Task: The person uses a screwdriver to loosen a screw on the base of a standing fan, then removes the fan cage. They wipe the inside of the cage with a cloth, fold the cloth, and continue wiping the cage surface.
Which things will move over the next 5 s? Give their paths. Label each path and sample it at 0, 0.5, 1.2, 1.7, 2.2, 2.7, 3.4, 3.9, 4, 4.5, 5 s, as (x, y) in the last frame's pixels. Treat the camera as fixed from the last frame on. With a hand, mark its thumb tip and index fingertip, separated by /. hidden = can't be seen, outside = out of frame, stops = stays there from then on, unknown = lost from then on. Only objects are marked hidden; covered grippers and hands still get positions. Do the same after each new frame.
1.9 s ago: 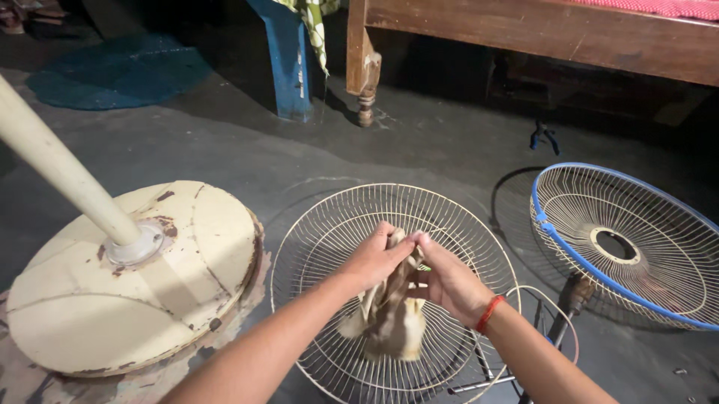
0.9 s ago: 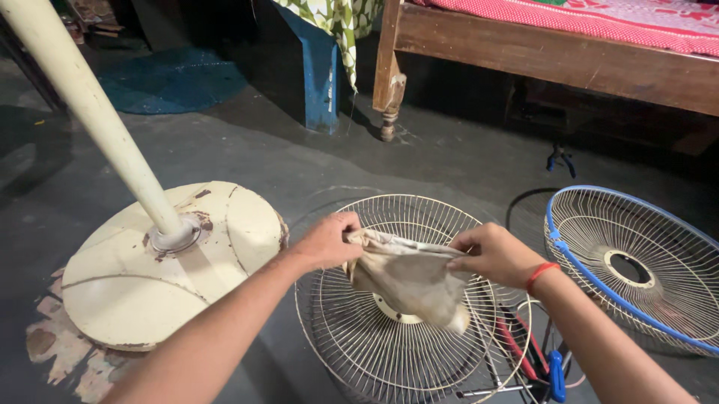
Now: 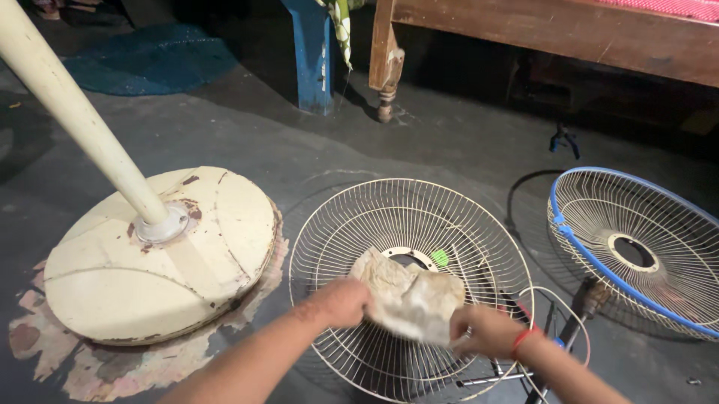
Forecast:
stained off-white cloth: (408, 299) (403, 325) (400, 326) (408, 324) (407, 316) (432, 302) (415, 307) (428, 315) (430, 311) (420, 292) (424, 297)
left hand: (354, 311)/(375, 316) (351, 357)/(362, 353) (345, 362)/(361, 347) (345, 360)/(364, 349) (359, 349)/(366, 337) (377, 268)/(381, 267) (359, 325)/(370, 328) (382, 290)/(394, 286) (398, 277)/(413, 267) (408, 314)/(425, 287) (400, 304)/(427, 274)
right hand: (454, 354)/(460, 343) (441, 352)/(443, 349) (421, 299)/(429, 292) (442, 289)/(438, 280) (399, 376)/(413, 347) (472, 307)/(465, 295) (461, 360)/(447, 343) (468, 328)/(463, 308) (468, 306)/(468, 279) (452, 325)/(444, 310) (461, 255)/(466, 240)

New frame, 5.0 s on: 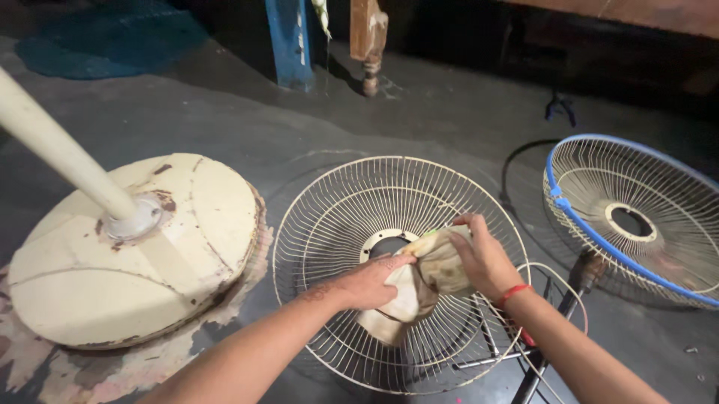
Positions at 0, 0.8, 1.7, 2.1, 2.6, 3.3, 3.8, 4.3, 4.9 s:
stained off-white cloth: (416, 283) (381, 261) (409, 238) (423, 202) (404, 234) (382, 257) (349, 264) (300, 309) (367, 295)
cream wire fan cage: (398, 267) (398, 267) (398, 267) (398, 267) (398, 267) (398, 267) (415, 265) (418, 268) (409, 252)
left hand: (391, 290)/(418, 258) (365, 247)/(377, 234) (390, 248)/(396, 200) (409, 210)/(385, 180) (401, 199)/(384, 180) (308, 243)/(288, 210) (282, 251)/(273, 229) (282, 255)/(272, 230) (296, 280)/(285, 280)
right hand: (453, 237)/(458, 221) (393, 281)/(390, 262) (425, 256)/(415, 239) (436, 218)/(431, 205) (413, 225)/(405, 212) (380, 243)/(380, 243) (352, 287)/(357, 264) (303, 321)/(304, 300) (384, 315)/(374, 291)

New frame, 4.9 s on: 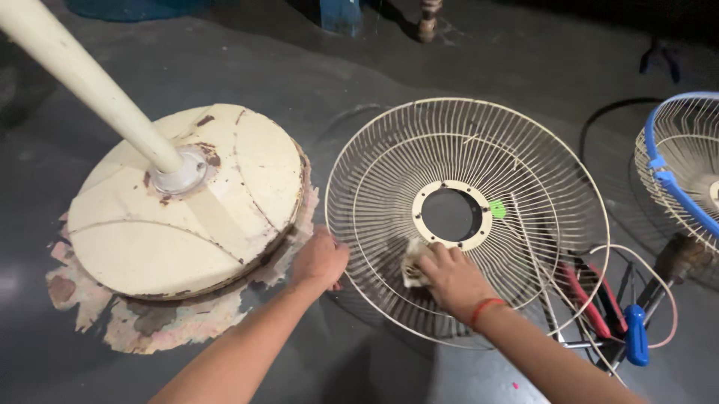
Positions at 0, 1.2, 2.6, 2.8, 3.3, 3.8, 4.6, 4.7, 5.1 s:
stained off-white cloth: (415, 263) (376, 286) (401, 266) (440, 222) (414, 244) (405, 286) (403, 215) (400, 216) (370, 264)
cream wire fan cage: (461, 218) (462, 223) (464, 221) (468, 218) (469, 214) (462, 216) (463, 211) (459, 206) (443, 185)
left hand: (341, 243)/(329, 242) (331, 238)/(315, 216) (342, 256)/(336, 244) (356, 252)/(342, 267) (344, 233)/(345, 234) (340, 234)/(337, 230) (334, 247)/(326, 231) (342, 256)/(330, 239) (344, 261)/(336, 249)
right hand: (432, 285)/(422, 259) (376, 264)/(364, 263) (408, 245)/(394, 242) (442, 214)/(438, 205) (430, 270)/(415, 239) (407, 266)/(395, 267) (408, 232)/(399, 214) (410, 235)/(397, 215) (380, 282)/(367, 264)

